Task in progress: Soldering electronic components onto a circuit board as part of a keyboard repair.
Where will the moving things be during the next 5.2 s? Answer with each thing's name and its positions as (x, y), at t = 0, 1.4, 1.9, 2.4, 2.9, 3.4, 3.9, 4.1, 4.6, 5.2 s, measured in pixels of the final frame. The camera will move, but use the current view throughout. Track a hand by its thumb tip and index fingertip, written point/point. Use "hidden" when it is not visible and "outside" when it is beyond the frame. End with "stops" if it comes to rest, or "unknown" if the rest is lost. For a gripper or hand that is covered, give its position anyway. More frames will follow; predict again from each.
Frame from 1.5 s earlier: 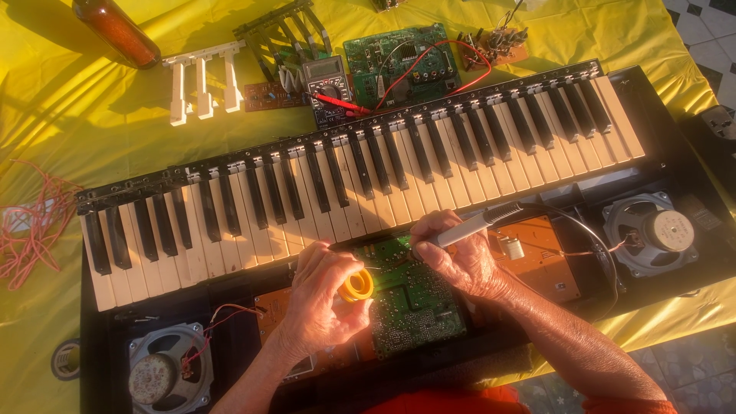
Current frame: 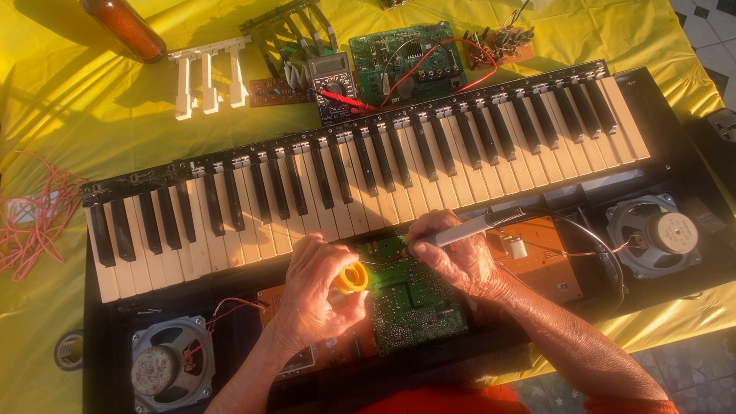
right hand: (419, 244)/(413, 235) (414, 248)/(408, 238) (423, 241)/(415, 236) (421, 246)/(413, 237) (423, 242)/(416, 237) (424, 239)/(417, 235) (416, 240)/(411, 227) (417, 238)/(414, 224) (415, 240)/(413, 229) (429, 232)/(421, 226)

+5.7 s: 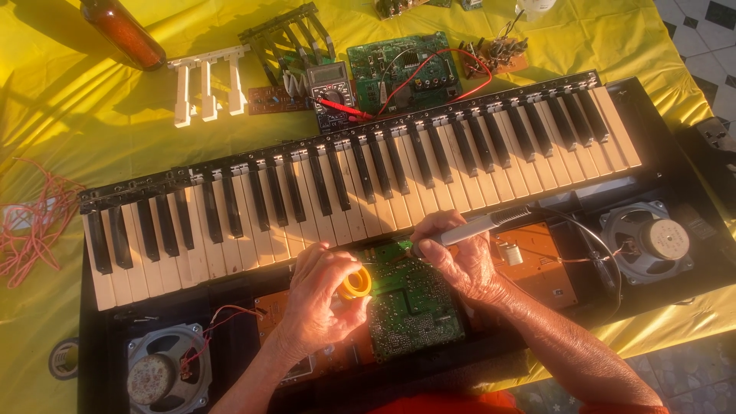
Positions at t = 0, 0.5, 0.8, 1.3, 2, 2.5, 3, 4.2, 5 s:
gray soldering iron: (462, 232) (463, 232) (462, 232) (461, 232) (460, 235) (470, 230) (466, 229) (468, 227) (475, 221)
right hand: (425, 240)/(418, 232) (426, 240)/(420, 232) (425, 241)/(419, 233) (424, 241)/(417, 233) (423, 245)/(417, 235) (434, 238)/(425, 232) (431, 238)/(425, 228) (431, 232)/(424, 229) (438, 226)/(432, 223)

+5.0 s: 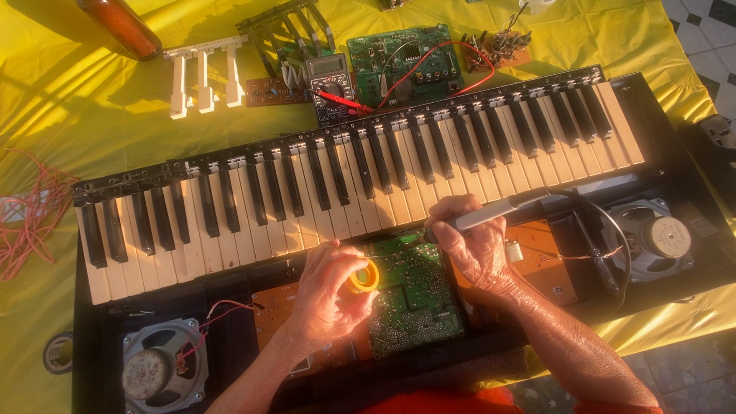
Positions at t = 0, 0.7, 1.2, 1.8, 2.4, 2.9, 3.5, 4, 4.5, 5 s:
yellow solder wire spool: (363, 276) (370, 275) (369, 275) (370, 280) (369, 280) (376, 285) (368, 283) (369, 280) (366, 273) (362, 272)
right hand: (439, 222)/(432, 219) (438, 221)/(429, 220) (438, 222)/(431, 220) (434, 226)/(429, 221) (435, 225)/(428, 223) (445, 232)/(433, 239) (432, 225)/(424, 236) (433, 230)/(424, 238) (439, 217)/(428, 211) (443, 215)/(438, 220)

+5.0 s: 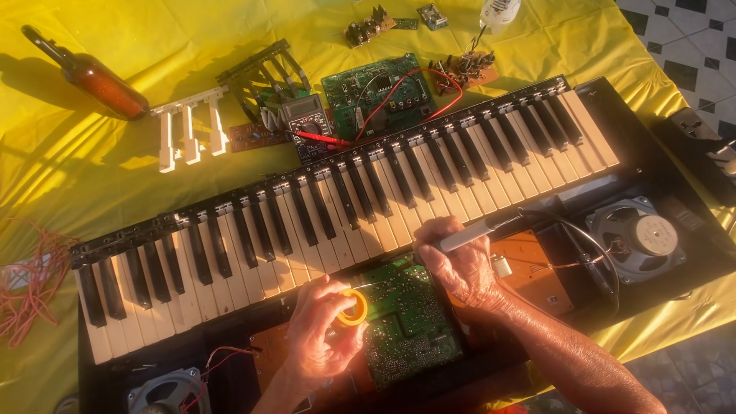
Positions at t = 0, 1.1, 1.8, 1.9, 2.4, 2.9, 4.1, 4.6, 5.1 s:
yellow solder wire spool: (351, 307) (340, 309) (350, 301) (358, 293) stops
gray soldering iron: (460, 237) (483, 224) (536, 203) (528, 204) (461, 235) (467, 239) (462, 259) (459, 266) (458, 269)
left hand: (361, 316)/(349, 303) (351, 314)/(337, 305) (360, 306)/(349, 295) (367, 302)/(358, 288) (366, 293)/(358, 276) (367, 295)/(359, 275) (367, 296)/(359, 281) stops
right hand: (420, 244)/(418, 248) (442, 233)/(441, 220) (495, 214)/(495, 198) (476, 226)/(484, 200) (427, 245)/(426, 237) (431, 255)/(435, 250) (418, 271)/(424, 258) (417, 277)/(422, 259) (417, 279)/(420, 263)

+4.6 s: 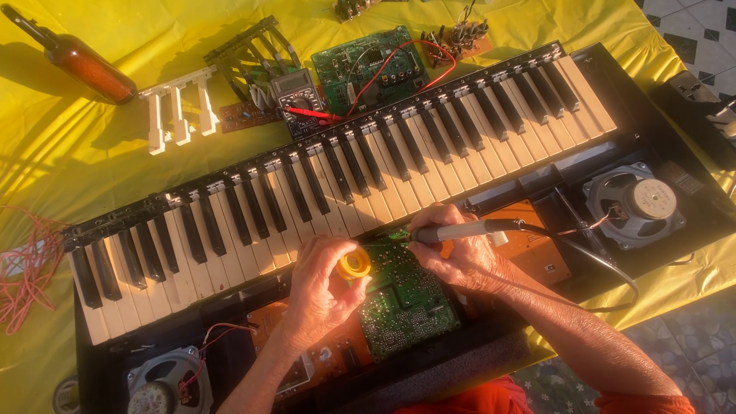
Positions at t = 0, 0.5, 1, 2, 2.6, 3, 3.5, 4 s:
yellow solder wire spool: (354, 263) (355, 264) (351, 264) (357, 264) (361, 269) (361, 272) stops
left hand: (363, 269)/(354, 249) (365, 269)/(355, 252) (360, 270)/(351, 251) (366, 269)/(355, 253) (368, 273)/(359, 254) (367, 278)/(360, 260) (370, 283)/(364, 260) (375, 278)/(368, 262)
right hand: (413, 244)/(416, 226) (412, 246)/(415, 230) (409, 249)/(412, 229) (415, 245)/(417, 228) (418, 244)/(423, 229) (420, 251)/(431, 232) (421, 256)/(427, 238) (426, 248)/(434, 230)

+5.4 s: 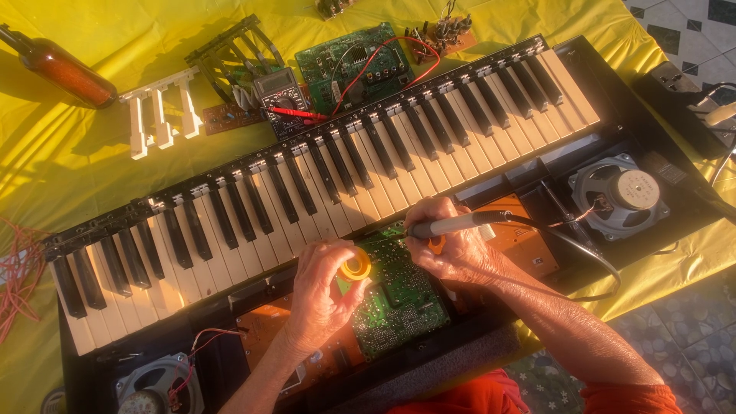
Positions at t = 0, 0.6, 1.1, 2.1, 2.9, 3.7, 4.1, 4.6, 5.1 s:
yellow solder wire spool: (355, 265) (365, 269) (365, 270) (368, 273) stops
left hand: (364, 269)/(354, 255) (375, 278)/(362, 260) (376, 280)/(363, 260) (381, 284)/(368, 263) stops
right hand: (411, 237)/(413, 221) (421, 241)/(418, 222) (419, 244)/(418, 224) stops

